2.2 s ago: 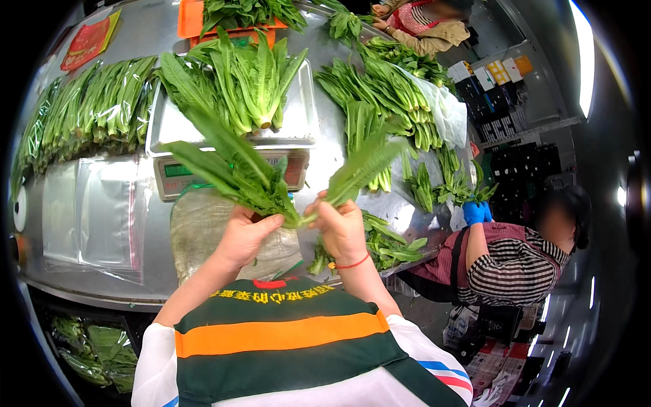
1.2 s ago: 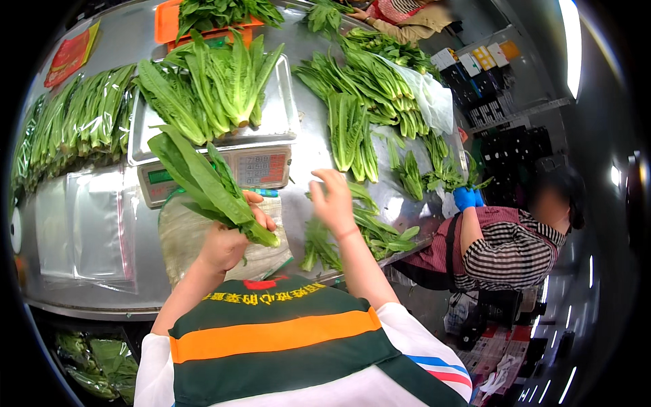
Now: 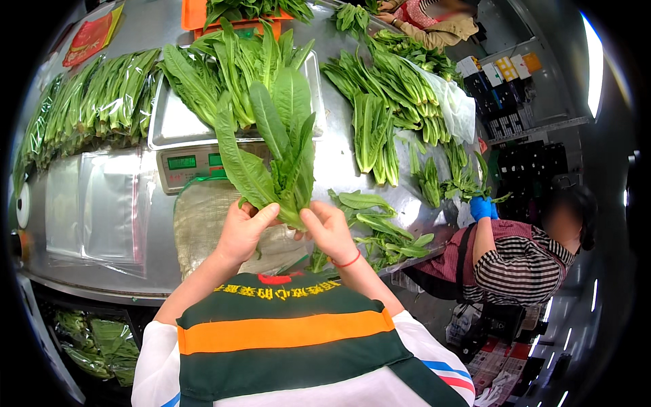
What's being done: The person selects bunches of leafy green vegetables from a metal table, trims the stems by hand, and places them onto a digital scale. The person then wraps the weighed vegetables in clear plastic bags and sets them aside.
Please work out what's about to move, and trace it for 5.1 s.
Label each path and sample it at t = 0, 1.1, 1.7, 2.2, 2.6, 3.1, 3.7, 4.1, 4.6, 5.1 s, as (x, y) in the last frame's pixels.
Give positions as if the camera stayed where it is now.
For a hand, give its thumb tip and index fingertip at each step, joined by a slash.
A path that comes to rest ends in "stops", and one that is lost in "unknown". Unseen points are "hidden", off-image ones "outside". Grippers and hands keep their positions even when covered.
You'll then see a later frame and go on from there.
single head of leafy lettuce: (279, 158) (282, 174) (280, 176) (280, 179) (280, 181) (280, 180) (242, 192) (245, 192) (297, 112) (300, 72)
left hand: (273, 205)/(279, 193) (271, 202)/(274, 195) (275, 204)/(277, 199) (278, 205)/(282, 200) (279, 207)/(284, 203) (266, 202)/(270, 192) (274, 209)/(278, 188) (271, 211)/(276, 189) (271, 236)/(275, 212) (254, 245)/(258, 238)
right hand: (300, 213)/(297, 211) (307, 190)/(314, 183) (302, 203)/(295, 194) (296, 208)/(295, 201) (295, 208)/(292, 202) (344, 191)/(354, 171) (301, 222)/(303, 188) (296, 226)/(304, 188) (336, 177)/(333, 157) (289, 195)/(290, 176)

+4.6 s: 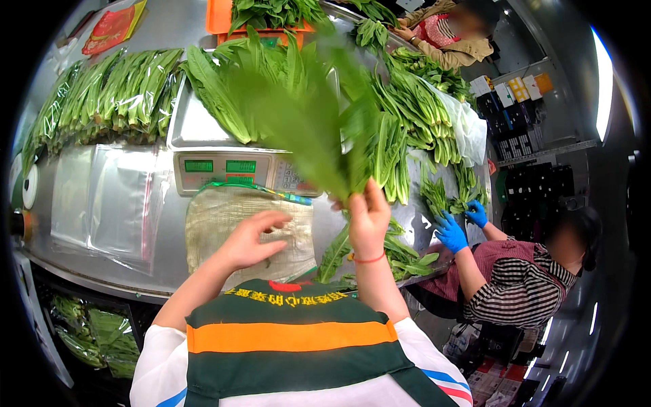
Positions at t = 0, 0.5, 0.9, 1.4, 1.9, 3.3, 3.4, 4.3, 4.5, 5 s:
single head of leafy lettuce: (317, 127) (321, 86) (321, 86) (321, 86) (324, 84) hidden hidden hidden hidden hidden
bunch of leafy lettuce: (244, 90) (244, 90) (244, 90) (244, 90) (266, 87) (280, 235) (282, 234) (283, 232) (276, 236) (267, 233)
woven sack sheet with green edge: (244, 232) (244, 232) (246, 235) (259, 232) (260, 196) (260, 196) (260, 196) (285, 227) (278, 229) (273, 245)
left hand: (282, 246)/(288, 222) (263, 253)/(268, 247) (288, 243)/(290, 225) (266, 249)/(278, 223) (219, 95)/(226, 99) (247, 247)/(256, 222) (252, 248)/(260, 225) (245, 272)/(253, 265) (254, 265)/(251, 262) (264, 248)/(259, 245)
right hand: (351, 193)/(349, 174) (303, 207)/(305, 189) (317, 242)/(313, 232) (326, 210)/(329, 192) (325, 91)/(326, 106) (287, 246)/(282, 237) (312, 239)/(308, 232) (266, 262)/(275, 207) (262, 266)/(269, 216) (273, 240)/(283, 225)

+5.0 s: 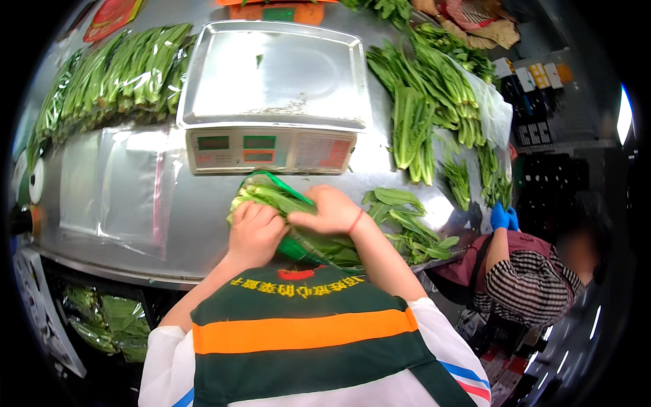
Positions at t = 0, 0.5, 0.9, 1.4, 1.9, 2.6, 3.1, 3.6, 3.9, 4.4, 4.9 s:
bunch of leafy lettuce: (290, 216) (277, 218) (280, 217) (279, 217) (279, 219) (253, 219) (261, 217) (254, 198) (253, 199) (240, 217) (233, 206)
woven sack sheet with green edge: (295, 226) (285, 223) (287, 222) (286, 222) (286, 224) (266, 222) (276, 221) (262, 206) (265, 206) (250, 205) (241, 188)
clear plastic bag: hidden (130, 186) (133, 185) (133, 185) (134, 185) (162, 196) (202, 217) (218, 183) (224, 192) (221, 225) (226, 217)
left hand: (285, 230)/(280, 227) (156, 182)/(151, 176) (144, 187)/(142, 184) (143, 183)/(140, 182) (147, 181)/(141, 181) (199, 198)/(199, 197) (263, 223)/(262, 218) (239, 232)/(208, 213) (261, 251)/(259, 238) (304, 260)/(306, 254) (319, 259)/(322, 255)
right hand: (295, 221)/(305, 205) (293, 244)/(303, 205) (293, 244)/(304, 205) (292, 242)/(303, 206) (292, 243)/(303, 206) (287, 243)/(281, 205) (282, 238)/(278, 210) (276, 221)/(279, 184) (274, 223)/(279, 183) (269, 228)/(247, 211) (265, 224)/(241, 208)

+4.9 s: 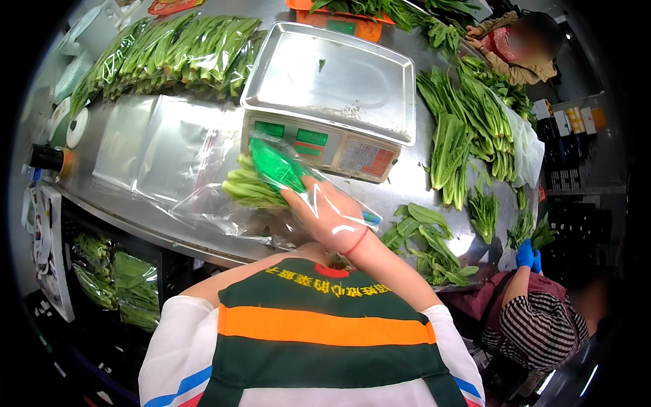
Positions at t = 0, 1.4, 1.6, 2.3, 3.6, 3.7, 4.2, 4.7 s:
bunch of leafy lettuce: (275, 188) (371, 200) (385, 184) (372, 170) (415, 49) (378, 81) (363, 100) (363, 110)
woven sack sheet with green edge: (285, 175) (385, 204) (422, 200) (470, 179) (435, 171) stops
clear plastic bag: (264, 198) (368, 201) (383, 192) (369, 178) (413, 67) (374, 98) (360, 122) (360, 131)
left hand: (343, 260)/(347, 258) (345, 249)/(368, 250) (340, 232)/(366, 243) (310, 163)/(352, 176) (339, 114)/(355, 117) (315, 159)/(324, 164) (306, 197)/(313, 205) (302, 202)/(310, 210)
right hand: (302, 211)/(282, 192) (426, 184)/(429, 211) (467, 171)/(463, 189) (517, 224)/(524, 216) (475, 135)/(470, 119) (422, 170)/(415, 162) (355, 141)/(358, 119) (315, 216)/(318, 211)

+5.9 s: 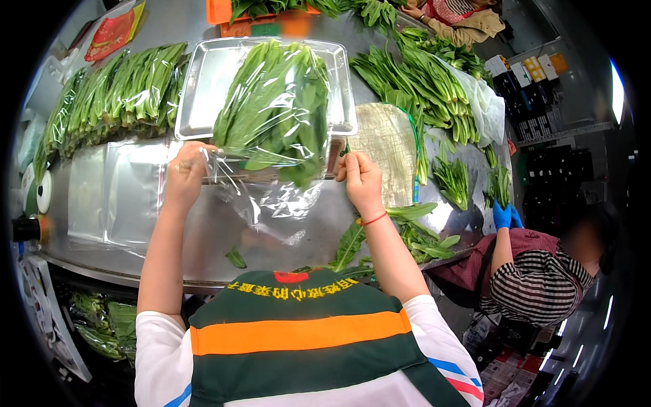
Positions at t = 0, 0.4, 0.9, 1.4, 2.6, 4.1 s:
bunch of leafy lettuce: (277, 110) (273, 107) (282, 114) (280, 116) (284, 121) (289, 121)
clear plastic bag: (275, 130) (272, 120) (282, 114) (280, 116) (284, 121) (289, 121)
left hand: (208, 154)/(213, 160) (205, 147)/(208, 161) (222, 134)/(215, 133) (232, 127)/(198, 97) (230, 124)/(228, 120) (278, 152)/(262, 96)
right hand: (338, 168)/(338, 164) (309, 173)/(307, 164) (333, 148)/(329, 162) (335, 151)/(328, 156) (334, 141)/(326, 155) (309, 102)/(311, 103)

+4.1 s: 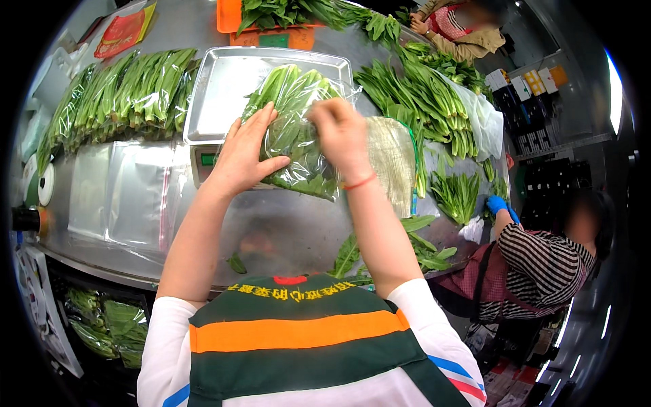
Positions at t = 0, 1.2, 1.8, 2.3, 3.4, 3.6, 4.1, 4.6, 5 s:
bunch of leafy lettuce: (295, 130) (294, 129) (311, 152) (276, 185) hidden hidden hidden hidden hidden
woven sack sheet with green edge: (390, 168) (390, 168) (390, 168) (390, 168) (397, 139) (303, 192) (296, 216) (291, 210) (291, 210)
clear plastic bag: (295, 130) (294, 129) (311, 152) (276, 185) hidden hidden hidden hidden hidden
left hand: (283, 160)/(270, 105) (270, 151)/(258, 113) (241, 201)/(227, 162) (224, 217)/(229, 202) (98, 229)/(91, 220) (231, 207)/(232, 191) (270, 245)/(278, 221) (263, 237)/(273, 213) (261, 229)/(271, 209)
right hand: (315, 113)/(317, 114) (351, 179)/(343, 151) (401, 145)/(384, 130) (338, 187)/(322, 192) (385, 183)/(390, 175) (301, 251)/(310, 243) (409, 213)/(417, 207) (398, 215)/(410, 207) (397, 214)/(411, 206)

